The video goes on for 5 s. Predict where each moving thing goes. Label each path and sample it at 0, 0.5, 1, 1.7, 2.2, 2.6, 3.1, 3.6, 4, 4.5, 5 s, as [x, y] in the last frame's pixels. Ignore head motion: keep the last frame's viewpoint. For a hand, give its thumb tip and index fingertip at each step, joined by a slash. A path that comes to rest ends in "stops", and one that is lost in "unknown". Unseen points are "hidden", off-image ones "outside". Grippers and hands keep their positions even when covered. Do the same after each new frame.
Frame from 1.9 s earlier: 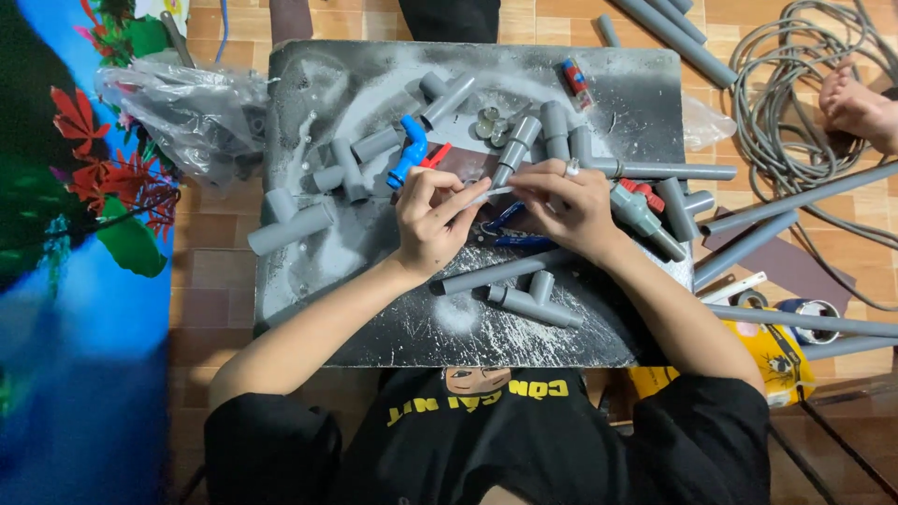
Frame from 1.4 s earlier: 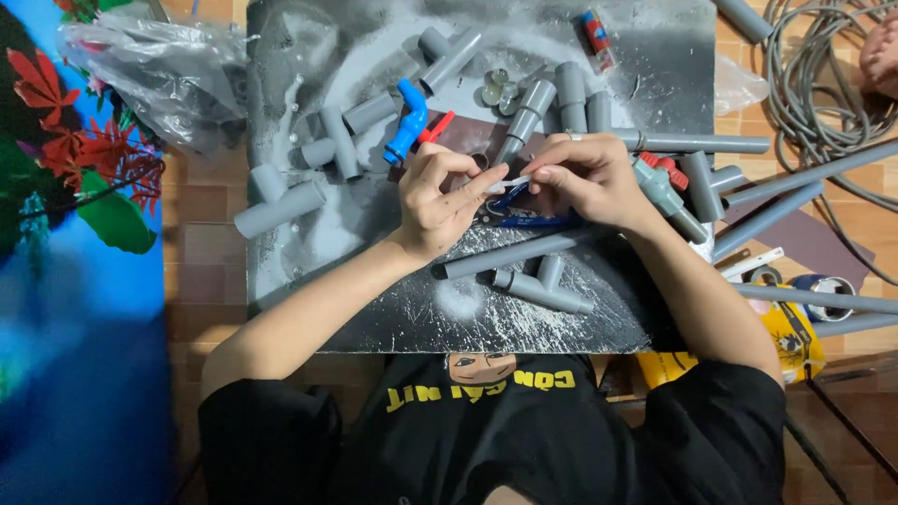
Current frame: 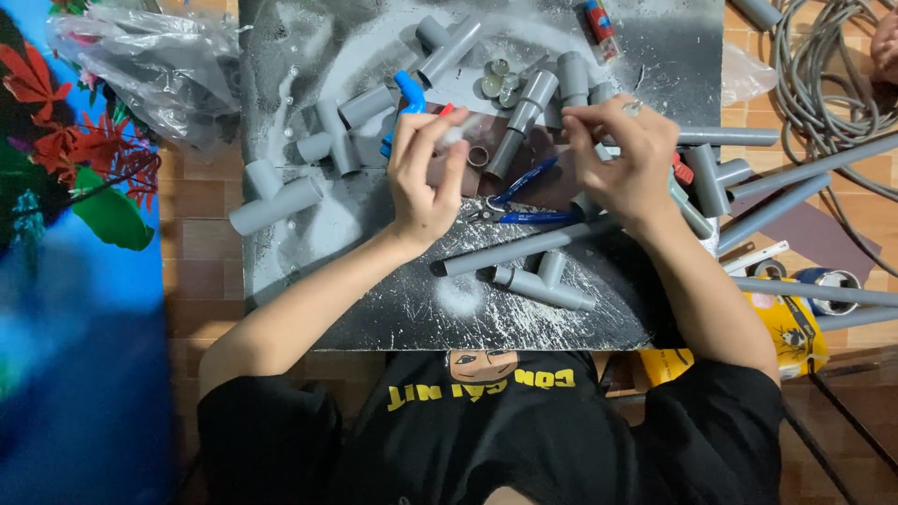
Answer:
small white glue bottle: [449, 139] [444, 149] [456, 166] [457, 175] stops
blue-handled pliers: [522, 203] [514, 210] [557, 144] [558, 142] [556, 141] [554, 140] [554, 142] [551, 141] [549, 143] [543, 145] [535, 142]
left hand: [463, 141]/[471, 113] [466, 137]/[447, 130] [485, 153]/[461, 153] [486, 162]/[468, 158] stops
right hand: [567, 120]/[565, 115] [529, 222]/[521, 181] [547, 154]/[536, 126] [546, 144]/[551, 133] [542, 146]/[543, 125] [544, 146]/[544, 128] [545, 144]/[542, 136] [539, 147]/[541, 133] [541, 146]/[537, 134] [540, 143]/[537, 144] [543, 140]/[529, 140]

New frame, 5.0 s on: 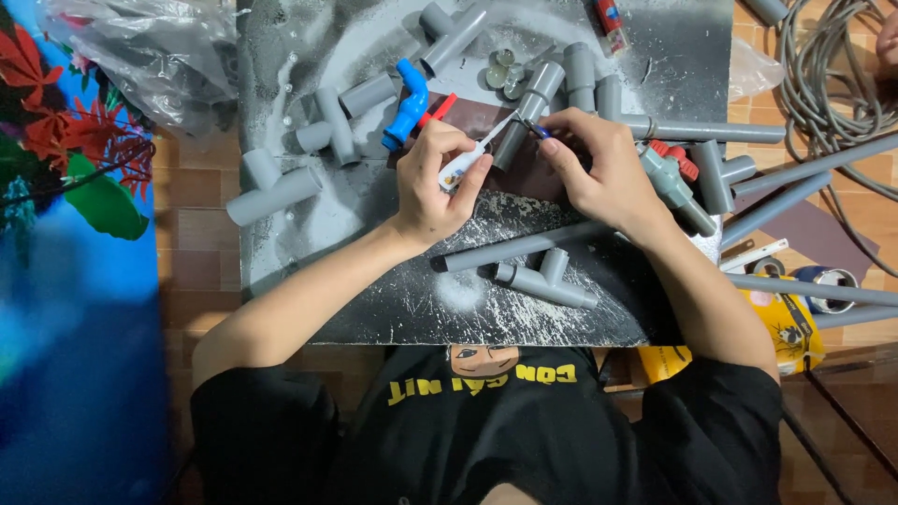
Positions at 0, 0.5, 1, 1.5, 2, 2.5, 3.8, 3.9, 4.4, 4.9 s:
left hand: [488, 152]/[472, 149] [490, 153]/[474, 150] [489, 157]/[474, 150] [490, 154]/[475, 149] [491, 155]/[475, 150] [493, 154]/[477, 147] [491, 153]/[476, 150] [488, 149]/[472, 149] [471, 138]/[465, 143] [477, 151]/[462, 144]
right hand: [551, 133]/[536, 132] [548, 135]/[536, 130] [547, 141]/[538, 136] [549, 137]/[537, 127] [549, 141]/[535, 145] [548, 139]/[531, 137] [543, 144]/[536, 145] [540, 140]/[538, 135] [532, 149]/[545, 110] [539, 144]/[542, 115]

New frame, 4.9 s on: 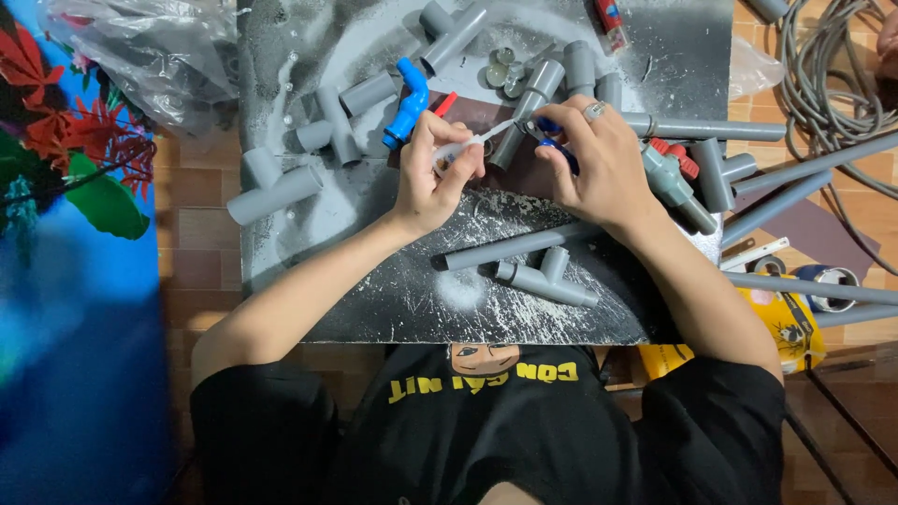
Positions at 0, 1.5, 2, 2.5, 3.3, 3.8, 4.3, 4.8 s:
right hand: [537, 143]/[540, 113] [540, 148]/[542, 132] [538, 145]/[526, 129] [535, 149]/[532, 133] [538, 147]/[530, 131] [539, 147]/[526, 128] [539, 150]/[538, 140] [537, 148]/[536, 129]

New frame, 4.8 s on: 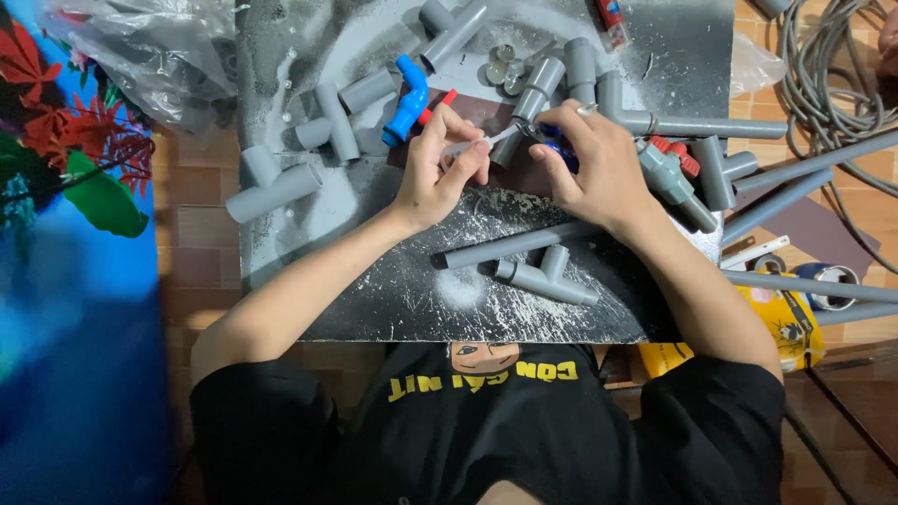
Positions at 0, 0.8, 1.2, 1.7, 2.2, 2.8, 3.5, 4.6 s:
small white glue bottle: [462, 151] [460, 149] [457, 146] [461, 148] [467, 147] [475, 142] [480, 141] [481, 150]
left hand: [479, 140]/[472, 146] [478, 141]/[474, 140] [474, 138]/[470, 138] [477, 141]/[472, 135] [487, 145]/[483, 133] [494, 139]/[486, 128] [497, 138]/[493, 125] [500, 150]/[492, 135]

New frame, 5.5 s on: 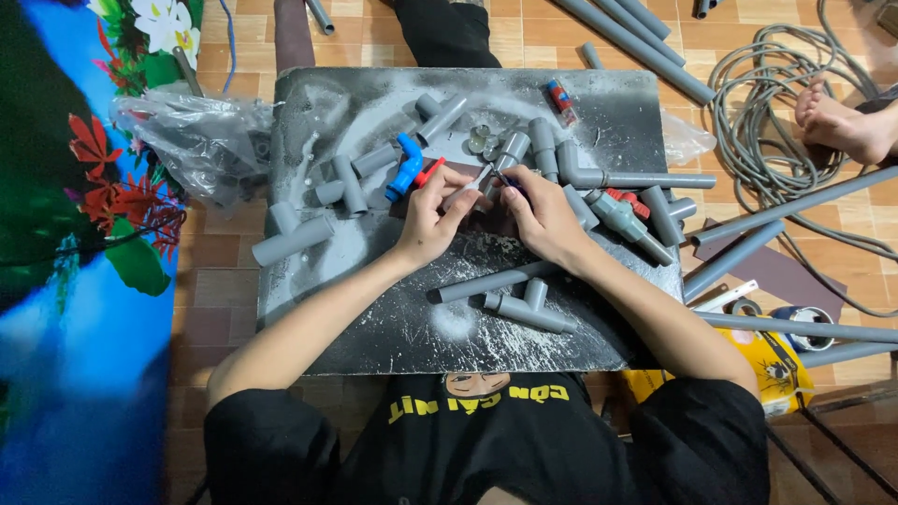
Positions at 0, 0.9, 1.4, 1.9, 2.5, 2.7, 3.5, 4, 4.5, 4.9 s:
small white glue bottle: [460, 195] [461, 192] [457, 191] [453, 189] [450, 189] [447, 192] [439, 191] stops
left hand: [475, 191]/[469, 187] [472, 188]/[471, 188] [471, 186]/[471, 182] [469, 186]/[471, 180] [468, 181]/[469, 180] [469, 184]/[464, 183] [457, 174]/[464, 185] stops

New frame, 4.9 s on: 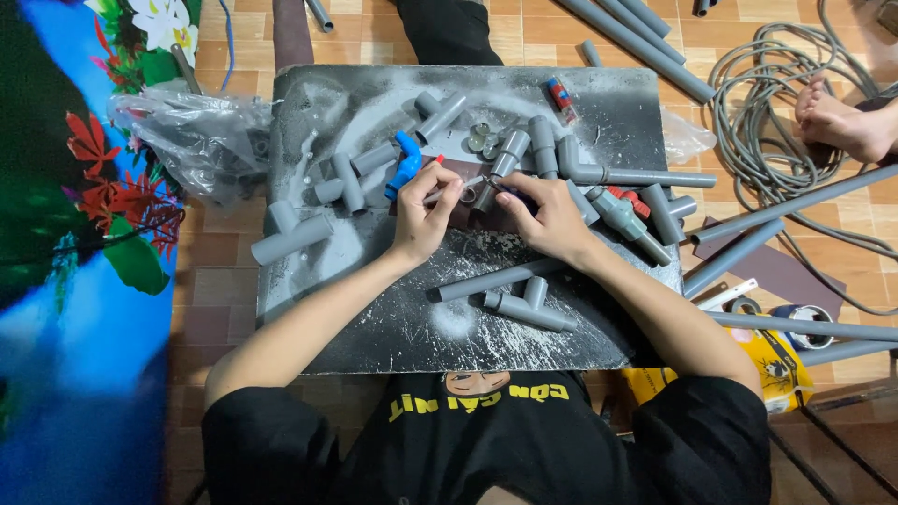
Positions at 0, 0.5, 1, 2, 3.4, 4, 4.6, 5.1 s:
small thin ring: [491, 180] [492, 170] [492, 176] [492, 176] [489, 180] [471, 193] stops
right hand: [504, 194]/[492, 189] [513, 180]/[499, 184] [501, 188]/[493, 174] [508, 184]/[508, 218] [493, 194]/[498, 175] [492, 201]/[500, 184] stops

